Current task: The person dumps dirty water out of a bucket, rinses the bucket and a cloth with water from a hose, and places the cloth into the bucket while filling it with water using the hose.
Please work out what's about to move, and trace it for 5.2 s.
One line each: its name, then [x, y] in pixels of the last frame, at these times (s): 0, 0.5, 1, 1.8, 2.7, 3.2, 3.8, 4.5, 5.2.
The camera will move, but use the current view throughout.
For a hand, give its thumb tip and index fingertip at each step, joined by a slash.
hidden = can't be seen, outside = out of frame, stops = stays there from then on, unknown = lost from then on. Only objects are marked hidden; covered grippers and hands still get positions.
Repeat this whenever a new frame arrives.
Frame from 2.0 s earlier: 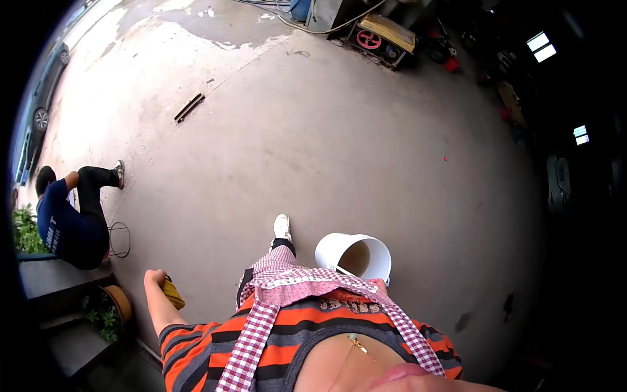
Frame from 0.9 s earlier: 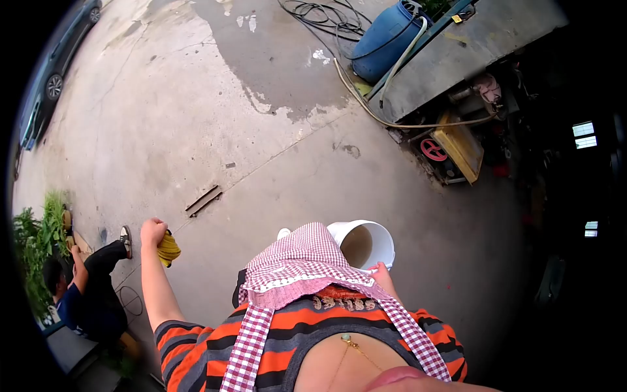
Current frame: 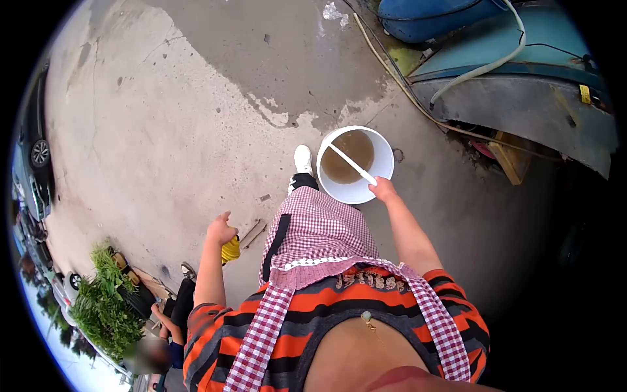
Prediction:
white plastic bucket: [354, 164] [337, 118] [335, 124] [324, 70] [326, 67] [324, 68] [323, 68] [321, 70] [320, 45]
yellow cloth with black trim: [230, 250] [331, 159] [333, 168] [282, 76] [310, 56] [309, 58] [308, 56] [311, 73] [302, 45]
left hand: [231, 234]/[225, 215] [338, 150]/[339, 130] [341, 160]/[339, 150] [308, 72]/[308, 64] [315, 48]/[314, 42] [314, 50]/[312, 44] [312, 49]/[314, 45] [315, 66]/[313, 61] [306, 38]/[304, 32]
right hand: [369, 189]/[373, 185] [350, 140]/[349, 138] [354, 156]/[358, 158] [327, 75]/[322, 80] [329, 37]/[329, 52] [327, 37]/[328, 51] [327, 45]/[329, 53] [343, 91]/[341, 99] [334, 57]/[336, 60]

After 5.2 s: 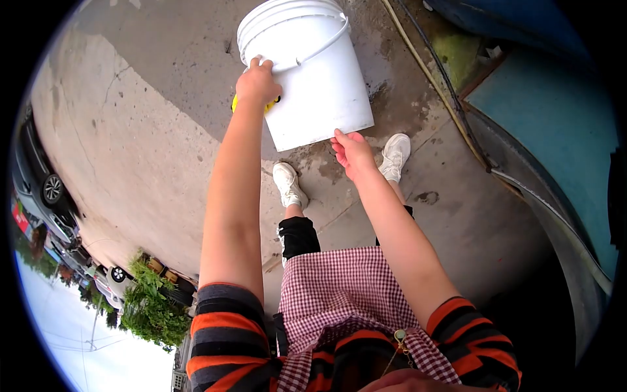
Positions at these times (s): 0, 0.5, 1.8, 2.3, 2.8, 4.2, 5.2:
white plastic bucket: [309, 73] [314, 64] [325, 88] stops
yellow cloth with black trim: [266, 104] [253, 118] [374, 270] [431, 221] [427, 218] [504, 367] [522, 373]
beige rubber hose: [426, 71] [426, 71] [426, 71] [437, 90] [435, 141] [492, 354] [507, 381]
left hand: [271, 87]/[267, 66] [259, 99]/[260, 75] [369, 247]/[368, 225] [407, 198]/[418, 183] [421, 181]/[428, 168] [504, 388]/[515, 378] outside/[526, 383]
right hand: [334, 131]/[338, 137] [365, 143]/[362, 142] [454, 174]/[460, 150] [441, 107]/[445, 98] [448, 196]/[448, 189] unknown

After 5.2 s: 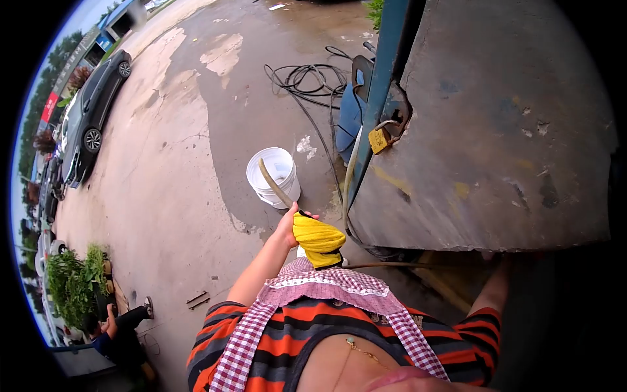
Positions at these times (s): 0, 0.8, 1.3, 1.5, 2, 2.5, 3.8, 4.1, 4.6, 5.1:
yellow cloth with black trim: [319, 239] [322, 237] [323, 235] [321, 234] [320, 232] [316, 232] [241, 182] [253, 178] [241, 184] [242, 192]
beige rubber hose: [282, 195] [284, 201] [287, 200] [285, 199] [283, 199] [281, 199] [254, 170] [261, 176] [255, 176] [253, 175]
left hand: [294, 202]/[309, 214] [296, 204]/[311, 214] [297, 203]/[312, 212] [296, 202]/[310, 211] [295, 201]/[310, 210] [291, 202]/[306, 211] [232, 162]/[237, 167] [242, 154]/[255, 157] [242, 154]/[253, 160] [246, 161]/[253, 169]
right hand: [509, 244]/[515, 240] [509, 251]/[513, 248] [509, 256]/[514, 252] [510, 256]/[515, 252] [511, 257]/[516, 252] [510, 259]/[515, 253] [252, 175]/[256, 169] [252, 179]/[258, 174] [252, 181]/[257, 177] [254, 158]/[258, 156]

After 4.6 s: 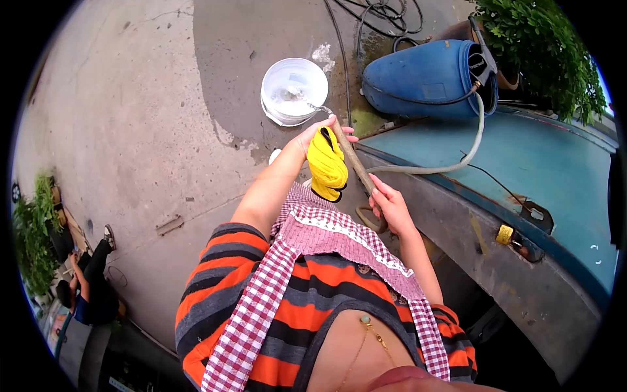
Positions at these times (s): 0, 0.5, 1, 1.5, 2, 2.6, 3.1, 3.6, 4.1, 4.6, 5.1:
white plastic bucket: [294, 91] [294, 91] [294, 91] [294, 91] [294, 91] [294, 91] [295, 96] [297, 86] [273, 80] [276, 82] [286, 70]
yellow cloth with black trim: [327, 164] [331, 179] [322, 173] [325, 145] [287, 132] [276, 126] [274, 129] [278, 111] [262, 94] [284, 91] [307, 92]
beige rubber hose: [355, 162] [341, 148] [333, 144] [327, 122] [309, 98] [312, 89] [313, 108] [308, 105] [296, 98] [320, 95] [335, 97]
left hand: [334, 115]/[351, 132] [339, 128]/[349, 146] [329, 121]/[340, 140] [314, 101]/[328, 113] [281, 102]/[290, 112] [276, 104]/[278, 112] [274, 112]/[274, 114] [278, 91]/[270, 96] [277, 76]/[261, 81] [297, 71]/[278, 76] [320, 79]/[303, 71]
right hand: [373, 192]/[370, 176] [343, 121]/[341, 112] [322, 110]/[320, 99] [336, 111]/[323, 115] [315, 102]/[314, 100] [314, 90]/[316, 92] [313, 107]/[317, 112] [311, 106]/[311, 109] [300, 100]/[299, 101] [322, 99]/[322, 99] [335, 103]/[337, 100]

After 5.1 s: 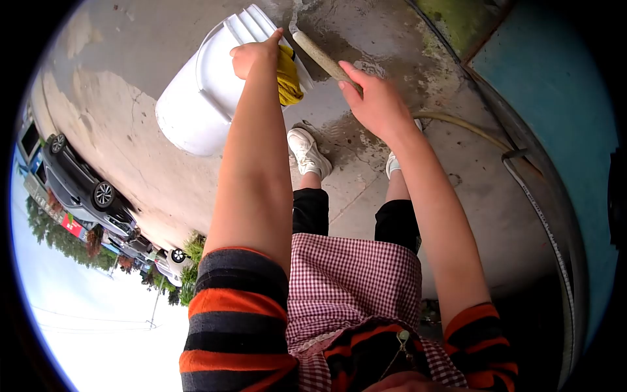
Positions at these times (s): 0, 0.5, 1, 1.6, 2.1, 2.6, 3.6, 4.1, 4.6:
white plastic bucket: [225, 83] [243, 76] [266, 83] [272, 78] [278, 78] [277, 78] [279, 75] [248, 86] [245, 102]
yellow cloth with black trim: [288, 78] [258, 128] [277, 142] [288, 134] [298, 130] [298, 130] [301, 126] [287, 135] [263, 137]
beige rubber hose: [331, 67] [287, 91] [266, 113] [333, 98] [328, 98] [264, 80] [317, 86] [300, 109] [301, 125]
left hand: [283, 33]/[242, 60] [264, 83]/[228, 96] [263, 114]/[245, 122] [273, 102]/[253, 113] [280, 98]/[257, 115] [278, 96]/[256, 113] [281, 94]/[258, 111] [283, 94]/[249, 112] [257, 93]/[224, 114]
right hand: [345, 84]/[346, 62] [298, 97]/[290, 84] [270, 109]/[259, 107] [277, 118]/[278, 118] [284, 107]/[284, 106] [273, 87]/[268, 78] [292, 108]/[290, 108] [315, 108]/[314, 106] [314, 140]/[311, 123]

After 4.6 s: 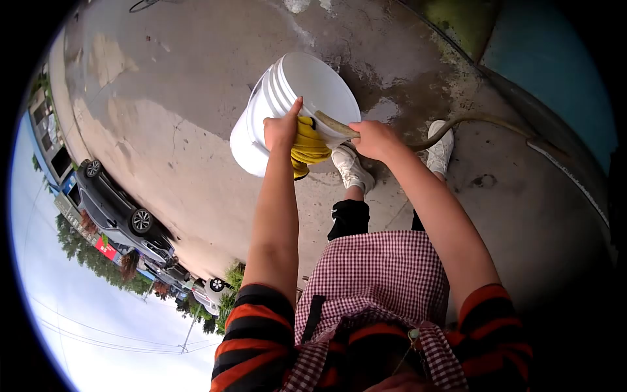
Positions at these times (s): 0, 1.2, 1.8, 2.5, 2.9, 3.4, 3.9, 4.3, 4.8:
white plastic bucket: [292, 113] [242, 88] [305, 97] [313, 73] stops
yellow cloth with black trim: [309, 145] [240, 156] [341, 171] [340, 51] stops
beige rubber hose: [343, 128] [350, 141] [373, 157] [363, 154] [332, 194] [296, 239] [310, 115] [353, 76] [346, 77]
left hand: [302, 103]/[272, 125] [204, 118]/[208, 132] [290, 153]/[315, 150] [282, 124]/[302, 119] [309, 115]/[321, 108] [290, 101]/[304, 103] [312, 85]/[330, 95] [326, 81]/[329, 78] [351, 67]/[346, 64]
right hand: [356, 140]/[352, 127] [373, 177]/[374, 140] [385, 191]/[392, 161] [369, 187]/[380, 159] [351, 233]/[360, 200] [320, 287]/[324, 252] [311, 145]/[334, 146] [347, 87]/[360, 103] [347, 96]/[357, 112]

